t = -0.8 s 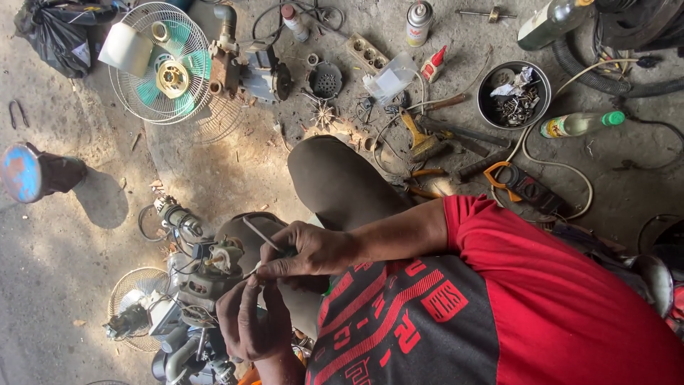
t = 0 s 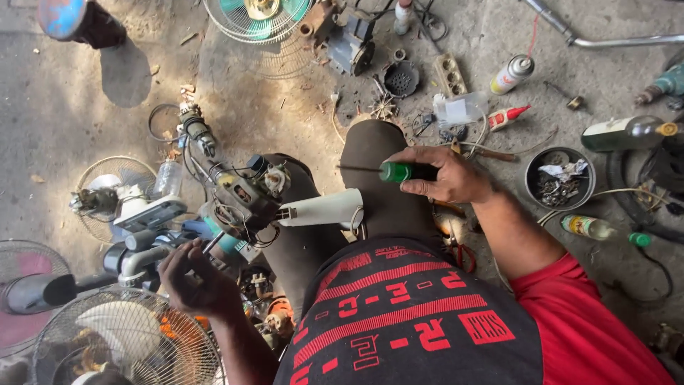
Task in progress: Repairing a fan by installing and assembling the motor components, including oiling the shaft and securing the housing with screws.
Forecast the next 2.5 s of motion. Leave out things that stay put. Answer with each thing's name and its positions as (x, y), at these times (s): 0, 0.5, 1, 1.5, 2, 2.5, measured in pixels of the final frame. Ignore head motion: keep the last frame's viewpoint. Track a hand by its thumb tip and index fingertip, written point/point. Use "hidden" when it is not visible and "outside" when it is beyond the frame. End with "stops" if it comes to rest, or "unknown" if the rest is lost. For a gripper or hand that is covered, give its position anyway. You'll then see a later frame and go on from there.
green-handled screwdriver: (393, 171) (522, 179) (476, 183) (502, 40) (466, 10) outside
yellow-handled paintbrush: (482, 164) (482, 164) (458, 166) (482, 0) hidden hidden
left hand: (189, 250)/(192, 251) (222, 221)/(223, 223) (199, 216)/(199, 213) (189, 231)/(187, 225) (189, 244)/(188, 241) (221, 246)/(218, 241)
right hand: (401, 186)/(389, 163) (503, 165)/(505, 164) (462, 185)/(486, 184) (486, 27)/(490, 35) unknown

